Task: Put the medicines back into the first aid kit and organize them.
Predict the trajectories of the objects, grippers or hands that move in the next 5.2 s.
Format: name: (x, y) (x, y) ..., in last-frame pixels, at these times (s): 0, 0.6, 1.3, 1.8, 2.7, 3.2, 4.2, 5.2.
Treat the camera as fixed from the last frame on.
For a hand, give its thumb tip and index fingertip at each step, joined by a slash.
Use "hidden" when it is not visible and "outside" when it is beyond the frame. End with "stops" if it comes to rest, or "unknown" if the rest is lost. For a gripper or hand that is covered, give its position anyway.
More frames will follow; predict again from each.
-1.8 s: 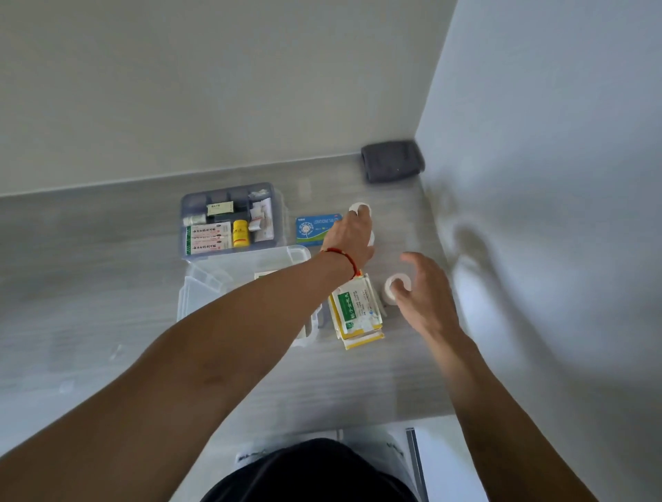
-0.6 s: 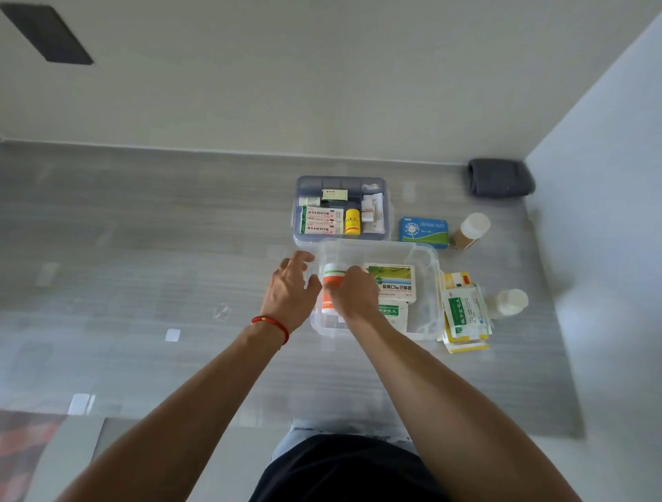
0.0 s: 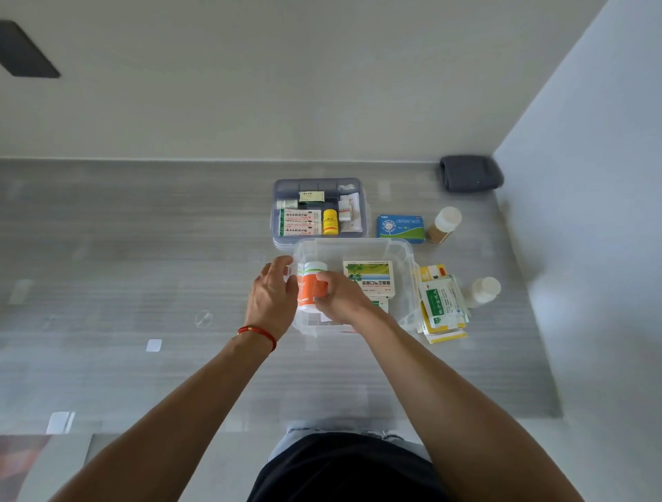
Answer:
orange medicine bottle with white cap: (310, 287) (327, 288) stops
white and green medicine sachets: (442, 302) (431, 298) (423, 296) (428, 301) (372, 303) (367, 311) stops
yellow medicine box: (433, 274) (433, 274) (433, 274) (433, 274) (433, 274) (439, 295) (503, 263) (359, 270)
left hand: (290, 277)/(290, 260) (330, 294)/(341, 274) (368, 296)/(361, 276) (357, 294)/(358, 282) (359, 310)/(358, 293) (357, 313)/(348, 301) (444, 269)/(451, 259) (332, 268)/(325, 262)
right hand: (320, 295)/(316, 277) (425, 307)/(446, 275) (417, 310)/(438, 276) (423, 312)/(439, 276) (431, 270)/(428, 245) (440, 311)/(444, 288) (484, 289)/(509, 251) (414, 268)/(410, 250)

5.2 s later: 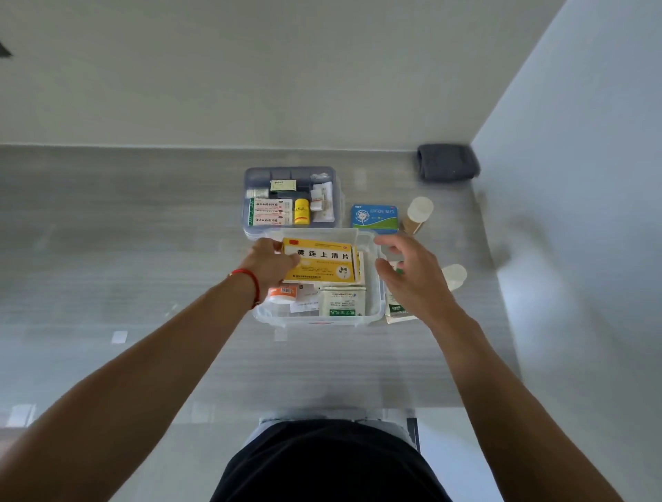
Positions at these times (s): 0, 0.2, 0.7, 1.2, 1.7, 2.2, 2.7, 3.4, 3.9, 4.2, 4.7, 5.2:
yellow medicine box: (319, 261) (331, 265) (337, 268) (330, 269) stops
green and white medicine box: (398, 300) (398, 300) (400, 286) (405, 283) (339, 262) (334, 301) (340, 301) (334, 301) stops
white medicine bottle: (452, 276) (452, 276) (452, 276) (452, 276) (452, 276) (452, 276) (452, 276) (446, 275) (335, 259) (292, 291) (279, 294) (284, 263)
left hand: (299, 258)/(293, 253) (312, 260)/(312, 263) (313, 255)/(301, 265) (290, 264)/(295, 248) (325, 255)/(322, 225) (322, 301)/(322, 282) (317, 282)/(326, 283) (303, 277)/(320, 271) (264, 261)/(282, 251) (244, 274)/(267, 263) (247, 282)/(267, 267) (248, 278)/(265, 259)
right hand: (378, 259)/(376, 240) (385, 267)/(378, 250) (404, 300)/(408, 280) (390, 308)/(417, 280) (371, 292)/(345, 237) (372, 270)/(360, 255) (446, 273)/(440, 255) (455, 279)/(452, 255) (343, 252)/(343, 232) (289, 278)/(288, 261) (280, 276)/(279, 273) (287, 281)/(286, 262)

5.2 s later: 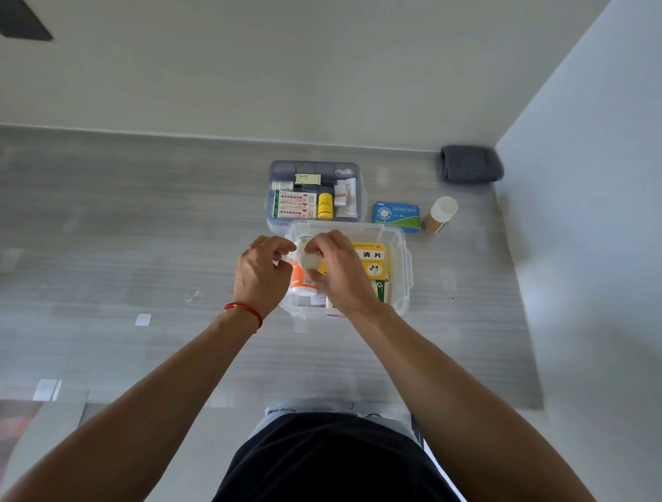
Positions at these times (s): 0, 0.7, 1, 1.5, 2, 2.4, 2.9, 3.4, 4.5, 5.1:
white-capped bottle with tan label: (439, 215) (440, 213) (436, 214) (451, 221) (353, 278) (360, 295) stops
blue medicine box: (396, 216) (396, 216) (396, 216) (396, 216) (396, 216) (396, 216) (398, 216) (391, 220) (351, 257) (354, 254)
left hand: (275, 267)/(292, 249) (289, 267)/(303, 253) (301, 263)/(309, 247) (307, 264)/(318, 249) (352, 296)/(352, 267) (352, 302)/(358, 281) (345, 287)/(358, 271) (303, 254)/(317, 244) (286, 263)/(299, 249) (269, 227)/(280, 216)
right hand: (312, 272)/(312, 254) (446, 226)/(449, 210) (439, 228)/(439, 208) (452, 221)/(468, 206) (374, 279)/(372, 271) (387, 281)/(382, 269) (420, 231)/(416, 218) (405, 235)/(404, 209) (360, 272)/(363, 242) (369, 218)/(365, 209)

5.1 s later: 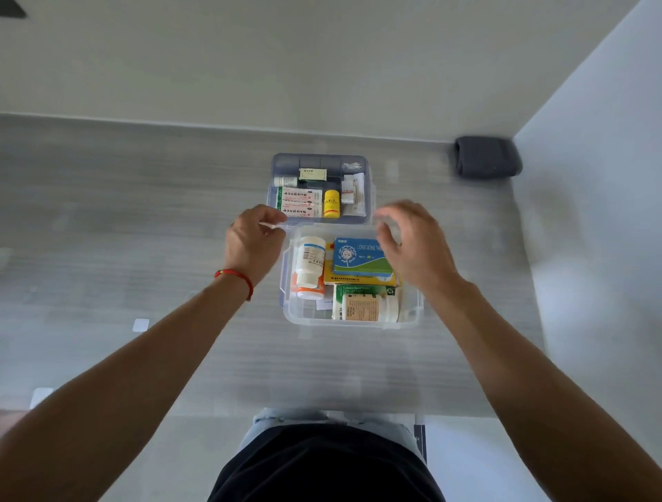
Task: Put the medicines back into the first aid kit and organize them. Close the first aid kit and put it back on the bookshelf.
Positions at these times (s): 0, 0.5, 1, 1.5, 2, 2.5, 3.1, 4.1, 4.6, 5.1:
gray organizer tray with small medicines: (320, 189) (321, 189) (337, 158) (371, 234) (358, 277) stops
clear lid with dark handle: hidden hidden (332, 203) (332, 203) (332, 203) (332, 203) (332, 203) (381, 191) (363, 274) (361, 276)
left hand: (273, 231)/(285, 219) (277, 196)/(283, 196) (274, 178)/(294, 160) (295, 240)/(294, 221) (285, 285)/(292, 268) (294, 258)/(285, 248) (286, 208)/(275, 192) (300, 203)/(297, 172) (290, 292)/(293, 264) (384, 284)/(389, 248)
right hand: (381, 223)/(377, 212) (369, 198)/(367, 197) (395, 166)/(390, 150) (438, 251)/(437, 225) (421, 288)/(416, 266) (416, 264)/(421, 249) (389, 200)/(386, 206) (434, 194)/(441, 206) (415, 284)/(428, 262) (412, 288)/(415, 286)

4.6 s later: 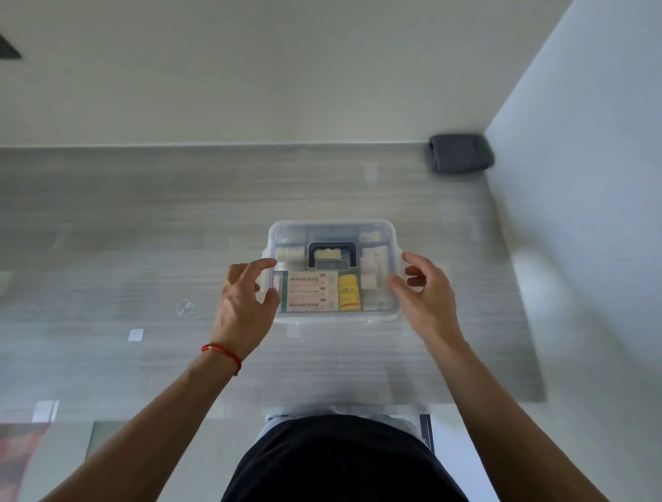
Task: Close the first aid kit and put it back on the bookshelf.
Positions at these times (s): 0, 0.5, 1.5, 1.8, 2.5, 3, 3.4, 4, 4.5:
gray organizer tray with small medicines: (334, 269) (334, 269) (334, 269) (334, 269) (334, 270) (348, 264) (428, 201) hidden hidden
clear plastic first aid box: (334, 277) (334, 277) (334, 277) (334, 277) (332, 275) (339, 275) (402, 201) outside outside
clear lid with dark handle: (333, 265) (331, 267) (332, 267) (331, 267) (330, 263) (334, 244) (412, 117) outside hidden
left hand: (271, 291)/(273, 264) (360, 277)/(363, 243) (296, 259)/(288, 231) (301, 258)/(289, 278) (286, 273)/(281, 274) (256, 264)/(289, 270) (214, 196)/(296, 152) unknown
right hand: (389, 274)/(403, 253) (389, 279)/(394, 278) (359, 260)/(385, 227) (359, 259)/(385, 227) (373, 279)/(390, 250) (405, 275)/(402, 246) (602, 211)/(541, 192) unknown

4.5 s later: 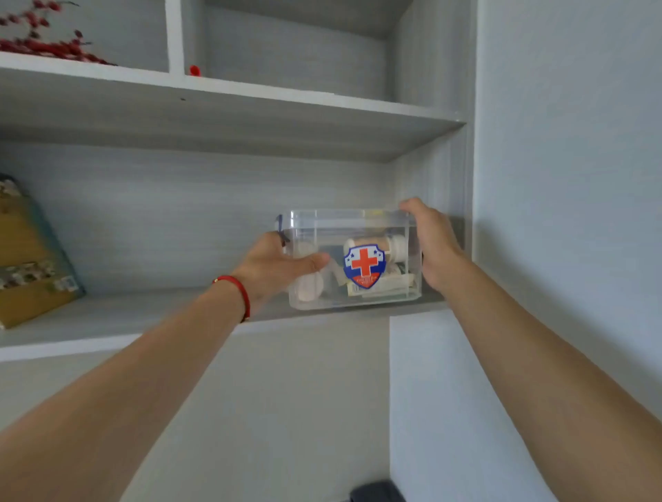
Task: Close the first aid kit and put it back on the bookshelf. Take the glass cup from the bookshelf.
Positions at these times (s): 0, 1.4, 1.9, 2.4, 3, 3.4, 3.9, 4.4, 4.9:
clear lid with dark handle: (350, 216) (365, 230) (365, 230) hidden hidden hidden hidden hidden hidden
left hand: (326, 258)/(315, 253) (263, 286)/(268, 269) outside unknown
right hand: (397, 202)/(395, 214) (304, 284)/(297, 269) outside outside outside outside outside outside unknown

